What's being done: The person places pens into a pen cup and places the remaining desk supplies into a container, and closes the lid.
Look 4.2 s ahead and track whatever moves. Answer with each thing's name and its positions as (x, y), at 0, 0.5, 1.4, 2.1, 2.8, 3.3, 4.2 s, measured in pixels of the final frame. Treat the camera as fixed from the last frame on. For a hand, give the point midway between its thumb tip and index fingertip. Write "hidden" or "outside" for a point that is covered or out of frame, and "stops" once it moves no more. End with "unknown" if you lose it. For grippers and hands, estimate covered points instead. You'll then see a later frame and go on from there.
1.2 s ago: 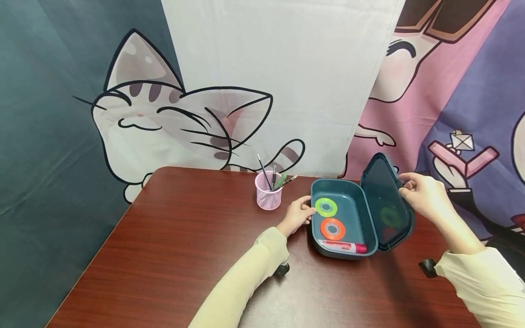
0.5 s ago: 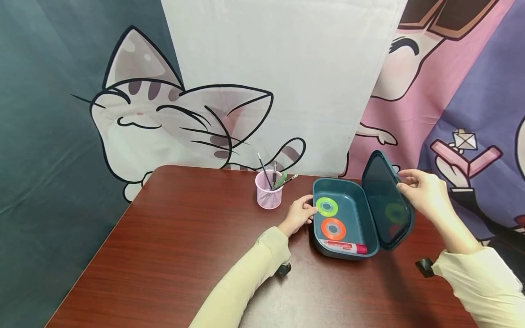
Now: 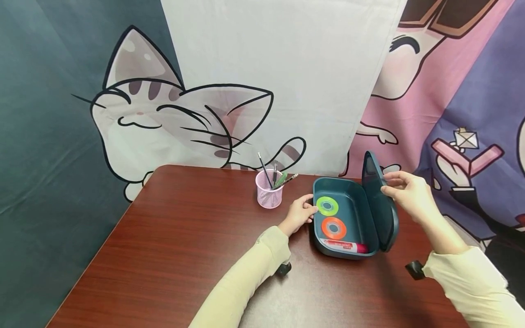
dark teal container lid: (380, 201) (373, 203) (362, 208) (355, 210) (352, 213) (351, 214) (346, 215)
left hand: (316, 202) (316, 203) (316, 202) (324, 192) (325, 192) (323, 196) (317, 200)
right hand: (385, 182) (369, 184) (345, 194) (331, 201) (345, 200) (367, 201) (365, 201)

